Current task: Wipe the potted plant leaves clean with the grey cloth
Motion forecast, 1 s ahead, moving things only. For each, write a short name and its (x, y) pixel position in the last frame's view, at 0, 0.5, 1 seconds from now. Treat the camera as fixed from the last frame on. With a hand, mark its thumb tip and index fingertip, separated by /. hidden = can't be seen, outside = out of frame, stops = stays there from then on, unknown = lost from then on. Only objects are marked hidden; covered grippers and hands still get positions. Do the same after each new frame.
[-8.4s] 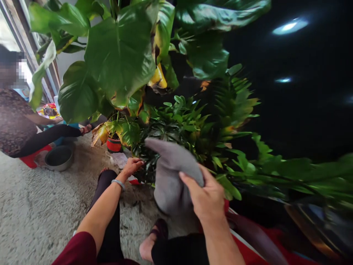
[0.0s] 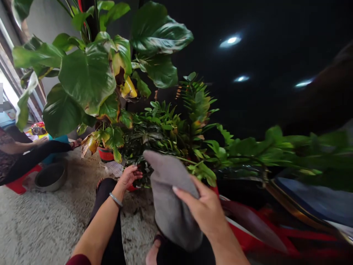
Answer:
grey cloth: (172, 197) (159, 209) (152, 199)
right hand: (173, 184)/(173, 174) (159, 192)/(156, 178) (151, 185)/(148, 173)

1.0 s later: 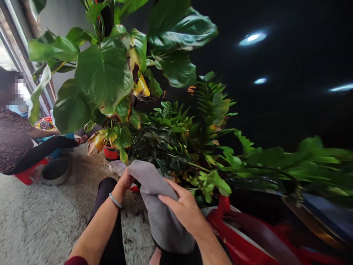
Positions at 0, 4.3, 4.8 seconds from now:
grey cloth: (161, 205) (181, 169) (179, 167)
left hand: (139, 169)/(140, 167) (145, 168)/(147, 165) (142, 165)/(144, 162)
right hand: (161, 190)/(158, 176) (181, 166)/(192, 157) (179, 165)/(193, 154)

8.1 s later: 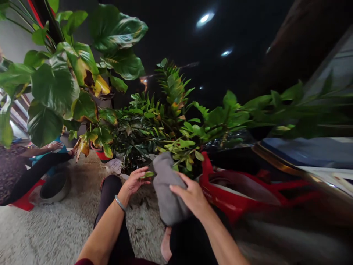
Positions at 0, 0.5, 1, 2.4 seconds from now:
grey cloth: (168, 188) (186, 173) (188, 163) (163, 198)
left hand: (146, 174)/(148, 169) (146, 172)/(149, 167) (146, 173)/(148, 167) (141, 166)/(145, 165)
right hand: (172, 183)/(171, 171) (187, 168)/(191, 160) (187, 162)/(193, 155) (165, 190)/(160, 173)

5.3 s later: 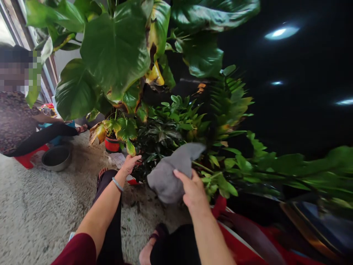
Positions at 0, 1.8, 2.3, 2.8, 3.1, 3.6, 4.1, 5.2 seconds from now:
grey cloth: (171, 174) (152, 178) (147, 182) (172, 194) (158, 162) (172, 166) (185, 171) (214, 217)
left hand: (142, 157)/(141, 154) (122, 150)/(122, 153) unknown
right hand: (177, 170)/(182, 165) (151, 159)/(155, 150) (150, 171)/(150, 161) (174, 182)/(177, 171) (161, 166)/(167, 157) unknown

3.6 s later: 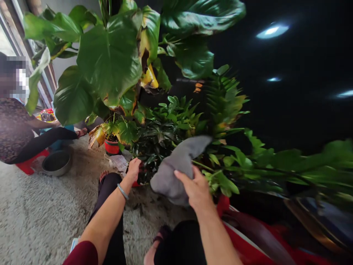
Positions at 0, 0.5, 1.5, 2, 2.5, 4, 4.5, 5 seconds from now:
grey cloth: (171, 167) (185, 172) (215, 217) (246, 235) (257, 251) hidden (236, 249) (209, 240)
left hand: (144, 159)/(143, 162) (154, 168)/(152, 168) (161, 184)/(161, 178) (172, 193)/(169, 182) (175, 195)/(172, 185) (163, 184)/(167, 181) (160, 183)/(163, 179) (149, 174)/(149, 172)

